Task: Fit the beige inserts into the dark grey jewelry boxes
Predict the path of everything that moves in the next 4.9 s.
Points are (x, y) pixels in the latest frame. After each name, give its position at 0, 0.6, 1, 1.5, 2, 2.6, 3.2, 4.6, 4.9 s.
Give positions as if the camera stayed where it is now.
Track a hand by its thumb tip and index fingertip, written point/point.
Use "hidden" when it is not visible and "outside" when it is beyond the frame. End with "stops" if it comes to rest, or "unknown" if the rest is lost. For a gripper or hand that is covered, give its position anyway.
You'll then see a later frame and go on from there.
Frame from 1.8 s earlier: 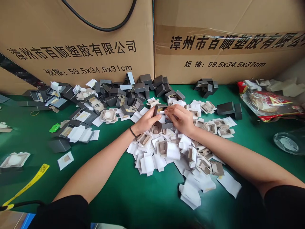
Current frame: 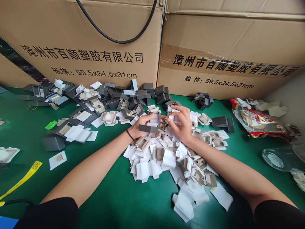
dark grey jewelry box: (152, 123) (154, 126) (145, 117) (147, 118) (149, 119) (149, 118) (153, 120) (155, 116) (153, 115)
folded white and beige insert: (171, 119) (168, 119) (161, 117) (162, 115) (162, 118) (164, 116) (166, 114) (161, 118) (158, 116)
left hand: (155, 114)/(162, 118) (157, 117)/(160, 121) (146, 107)/(152, 108) (148, 108)/(154, 111) (152, 110)/(158, 113) (149, 107)/(156, 110) (155, 112)/(157, 111) (161, 122)/(157, 114) (160, 120)/(155, 113)
right hand: (169, 119)/(170, 118) (166, 121)/(166, 113) (161, 126)/(162, 112) (164, 122)/(165, 109) (163, 124)/(162, 111) (165, 122)/(164, 111) (166, 121)/(167, 109) (158, 129)/(163, 112) (160, 127)/(161, 118)

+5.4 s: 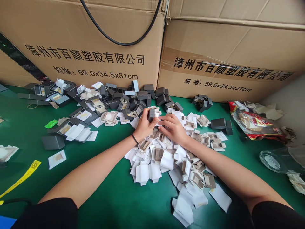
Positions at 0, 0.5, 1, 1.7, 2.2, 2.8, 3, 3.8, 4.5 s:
dark grey jewelry box: (152, 114) (156, 119) (156, 120) (156, 119) (154, 116) (152, 115) (150, 115) (154, 121) (158, 123)
left hand: (158, 117)/(155, 113) (163, 125)/(158, 116) (163, 128)/(158, 116) (164, 125)/(158, 117) (162, 122)/(156, 116) (159, 117)/(154, 115) (158, 116)/(153, 115) (160, 121)/(161, 114) (162, 124)/(165, 118)
right hand: (159, 128)/(157, 125) (160, 128)/(160, 121) (159, 128)/(161, 120) (160, 128)/(159, 124) (159, 127)/(159, 127) (155, 131)/(154, 128) (155, 131)/(152, 127) (161, 120)/(157, 120) (160, 123)/(157, 124)

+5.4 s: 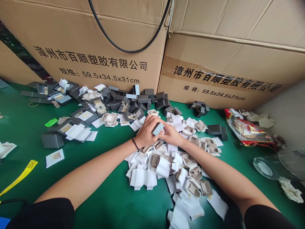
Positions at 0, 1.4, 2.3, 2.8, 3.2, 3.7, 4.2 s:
dark grey jewelry box: (158, 128) (157, 127) (158, 124) (163, 121) (166, 120) (171, 128) (166, 120)
left hand: (162, 130)/(162, 126) (166, 133)/(159, 124) (160, 126)/(162, 119) (162, 128)/(160, 121) (163, 128)/(161, 116) (162, 132)/(174, 128) (161, 128)/(168, 119)
right hand: (155, 135)/(154, 126) (157, 135)/(157, 128) (163, 125)/(164, 120) (164, 122)/(166, 115) (164, 125)/(173, 115) (166, 123)/(167, 124) (162, 129)/(162, 122)

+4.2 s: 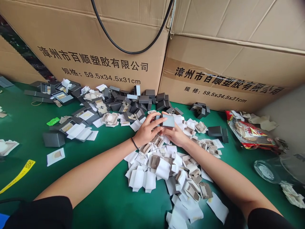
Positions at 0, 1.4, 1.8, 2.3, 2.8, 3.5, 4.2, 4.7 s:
dark grey jewelry box: (166, 121) (166, 116) (161, 119) (130, 97) (139, 103) hidden hidden hidden
dark grey jewelry box: hidden hidden hidden hidden hidden (133, 106) (138, 102) (160, 122)
left hand: (161, 129)/(168, 120) (161, 123)/(156, 103) (160, 126)/(157, 113) (131, 103)/(122, 94) (174, 112)/(176, 108) (138, 108)/(138, 103) (134, 97)/(136, 89) (155, 113)/(158, 110)
right hand: (162, 129)/(162, 123) (168, 125)/(173, 110) (165, 126)/(167, 111) (160, 129)/(156, 117) (159, 136)/(155, 128) (164, 126)/(165, 133) (171, 119)/(167, 116) (163, 133)/(160, 125)

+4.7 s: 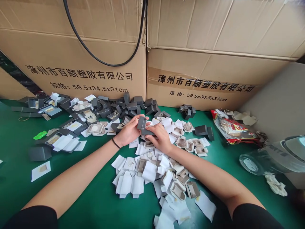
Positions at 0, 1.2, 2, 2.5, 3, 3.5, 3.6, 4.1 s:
dark grey jewelry box: (144, 127) (140, 126) (145, 127) (147, 131) stops
flat white and beige insert: hidden (145, 138) (149, 131) (146, 133) stops
left hand: (139, 119)/(142, 116) (134, 119)/(140, 121) (145, 131)/(148, 123) (146, 135)/(149, 126) (145, 137)/(149, 126) (146, 137)/(148, 127) (147, 137)/(149, 127) (145, 138)/(149, 124)
right hand: (147, 137)/(145, 130) (146, 138)/(144, 138) (150, 131)/(150, 132) (149, 133)/(148, 133) (148, 134)/(145, 134) (150, 134)/(146, 135) (150, 134)/(146, 134) (147, 134)/(144, 135)

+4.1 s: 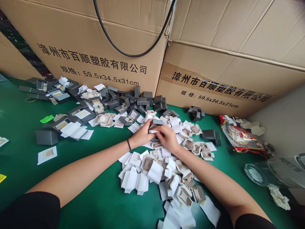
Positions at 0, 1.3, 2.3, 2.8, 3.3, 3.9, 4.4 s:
dark grey jewelry box: (156, 129) (154, 129) (149, 126) stops
flat white and beige insert: (154, 131) (152, 129) (149, 128) stops
left hand: (153, 134)/(159, 121) (151, 132)/(155, 119) (150, 122)/(150, 119) (150, 123)/(151, 121) (147, 121)/(147, 118) (147, 120)/(147, 118) (149, 121)/(150, 118)
right hand: (157, 131)/(153, 132) (162, 132)/(150, 125) (160, 128)/(156, 125) (160, 129)/(157, 126) (177, 118)/(168, 120) (167, 134)/(162, 131) (163, 138)/(158, 131)

